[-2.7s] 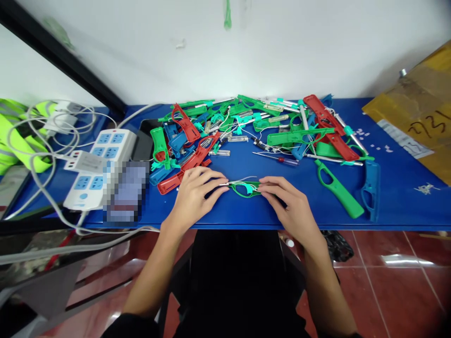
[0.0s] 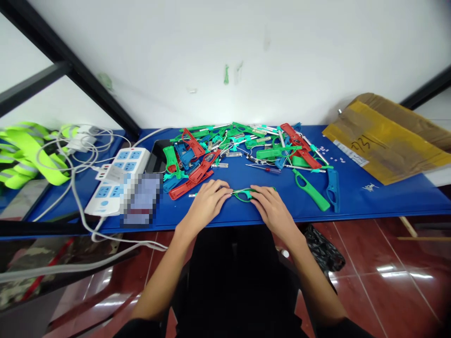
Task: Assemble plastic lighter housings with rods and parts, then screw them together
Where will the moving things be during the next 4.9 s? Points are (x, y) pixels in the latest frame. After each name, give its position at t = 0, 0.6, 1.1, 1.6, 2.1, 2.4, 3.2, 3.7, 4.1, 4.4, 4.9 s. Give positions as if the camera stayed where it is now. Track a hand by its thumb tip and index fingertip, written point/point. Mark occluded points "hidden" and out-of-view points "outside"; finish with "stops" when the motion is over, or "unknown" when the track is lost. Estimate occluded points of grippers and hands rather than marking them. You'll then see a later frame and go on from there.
small clear gas tank: (235, 154) (235, 154) (235, 154) (235, 154) (235, 154) (235, 154) (235, 154) (231, 154) (249, 176) (218, 195) (212, 191)
left hand: (230, 194)/(233, 193) (238, 197)/(245, 186) (243, 199)/(242, 192) (232, 199)/(232, 193) (231, 197)/(232, 197) (231, 196)/(231, 198) (222, 201)/(226, 196) (221, 203)/(224, 190) (224, 199)/(225, 184) (215, 191)/(216, 190) (206, 187)/(209, 189)
right hand: (253, 201)/(245, 195) (253, 199)/(247, 188) (251, 202)/(246, 192) (252, 203)/(245, 195) (251, 204)/(246, 191) (252, 202)/(247, 191) (250, 192)/(242, 183) (238, 156)/(231, 153) (245, 185)/(241, 179) (251, 192)/(246, 181) (341, 161)/(342, 161)

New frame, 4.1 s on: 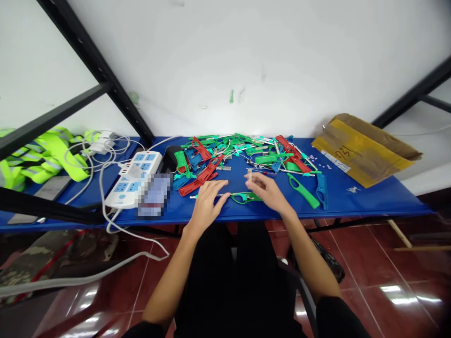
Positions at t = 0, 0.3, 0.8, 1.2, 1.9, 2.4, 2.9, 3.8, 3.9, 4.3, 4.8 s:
small clear gas tank: (249, 176) (223, 191) (219, 188) (227, 190) (250, 193) stops
tiny white plastic part: hidden hidden hidden (334, 167) (257, 189) (254, 193) stops
left hand: (228, 194)/(230, 182) (221, 187)/(222, 188) (214, 184)/(215, 187) (227, 190)/(223, 188) (251, 196)/(254, 188) (252, 196)/(254, 191) (251, 195)/(254, 191) (249, 194)/(255, 191) (249, 194)/(255, 190) (247, 194)/(255, 191) (245, 193)/(251, 192)
right hand: (246, 182)/(243, 179) (251, 189)/(247, 180) (328, 169)/(329, 169) (334, 166)/(333, 168) (260, 188)/(259, 186) (256, 193)/(255, 192) (256, 195)/(253, 194) (254, 195)/(253, 199) (255, 194)/(252, 194) (250, 198)/(251, 192) (250, 198)/(250, 198)

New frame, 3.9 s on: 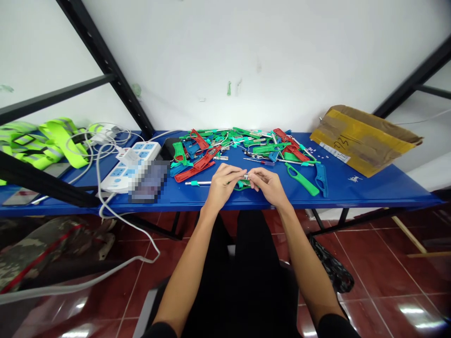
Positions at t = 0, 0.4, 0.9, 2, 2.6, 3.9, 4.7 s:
small clear gas tank: (243, 177) (243, 176) (244, 176) (251, 176) (254, 170) (252, 178) (252, 178)
left hand: (244, 176)/(250, 172) (242, 175)/(250, 172) (240, 175)/(246, 173) (247, 178)/(252, 175) (247, 178)/(246, 181) stops
right hand: (250, 175)/(247, 177) (245, 179)/(247, 175) (245, 179)/(246, 182) (246, 180)/(242, 180) (261, 170)/(253, 172) (254, 176)/(252, 180) (253, 178)/(250, 179)

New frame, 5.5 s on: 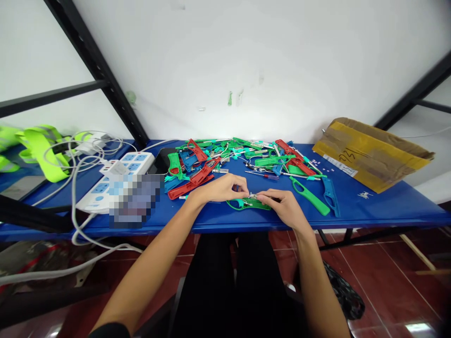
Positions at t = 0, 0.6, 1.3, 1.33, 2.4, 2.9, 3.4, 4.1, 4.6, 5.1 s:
green lighter housing with metal rod: (244, 203) (244, 203) (243, 203) (243, 202) (238, 201) (237, 200) (237, 200) (243, 194) stops
left hand: (251, 197)/(247, 200) (250, 195)/(250, 197) (241, 211)/(238, 200) (241, 211)/(237, 200) (241, 213)/(232, 201) (239, 210)/(230, 200) (239, 210)/(230, 199) (236, 202)/(235, 188) stops
right hand: (258, 196)/(253, 198) (259, 192)/(257, 194) (257, 197)/(257, 200) (256, 198)/(257, 200) (254, 206)/(244, 200) (258, 201)/(252, 199) (258, 205)/(250, 202) (262, 199)/(255, 192) (260, 201)/(256, 192) (270, 196)/(268, 189)

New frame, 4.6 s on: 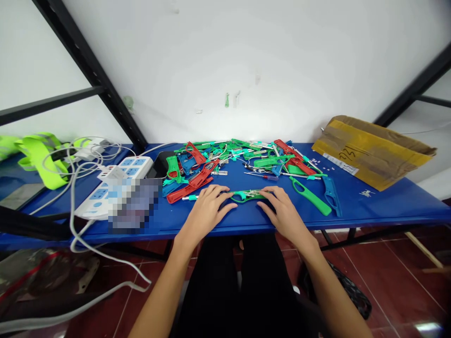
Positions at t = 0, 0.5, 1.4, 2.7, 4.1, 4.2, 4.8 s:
green lighter housing with metal rod: (244, 195) (244, 196) (241, 196) (241, 197) (255, 202) (257, 203) (242, 203)
green lighter housing cover half: (311, 197) (311, 197) (267, 191) (248, 196) (261, 203) (263, 205) (246, 208)
left hand: (235, 205)/(235, 195) (236, 205)/(236, 194) (229, 198)/(228, 190) (227, 196)/(229, 194) (235, 226)/(233, 217) (241, 221)/(239, 211) (237, 179)/(238, 182)
right hand: (259, 202)/(256, 194) (270, 198)/(268, 190) (273, 197)/(271, 191) (256, 199)/(250, 193) (272, 210)/(262, 197) (276, 214)/(267, 200) (250, 209)/(243, 217)

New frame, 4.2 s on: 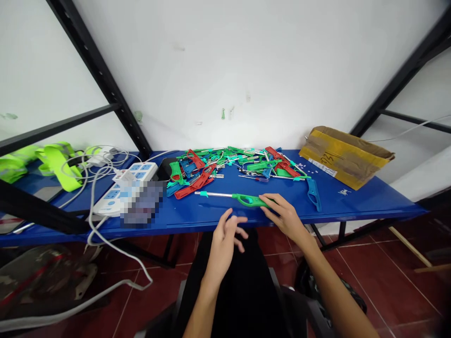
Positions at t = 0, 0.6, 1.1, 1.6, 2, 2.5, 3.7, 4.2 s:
green lighter housing with metal rod: (247, 200) (235, 198) (239, 193) (233, 192) (242, 182) (241, 183) (269, 206) (263, 206)
green lighter housing cover half: (252, 201) (237, 203) (241, 196) (237, 196) (244, 187) (243, 187) (265, 205) (260, 206)
left hand: (234, 214)/(233, 208) (230, 179)/(231, 182) (240, 182)/(241, 180) (241, 184)/(237, 185) (251, 198)/(255, 187) (254, 199)/(256, 192) (257, 208)/(261, 203) (256, 208)/(258, 210)
right hand: (264, 209)/(255, 197) (241, 203)/(236, 212) (243, 204)/(242, 213) (244, 208)/(242, 216) (254, 204)/(253, 214) (252, 207)/(248, 215) (271, 213)/(263, 201) (268, 206)/(259, 207)

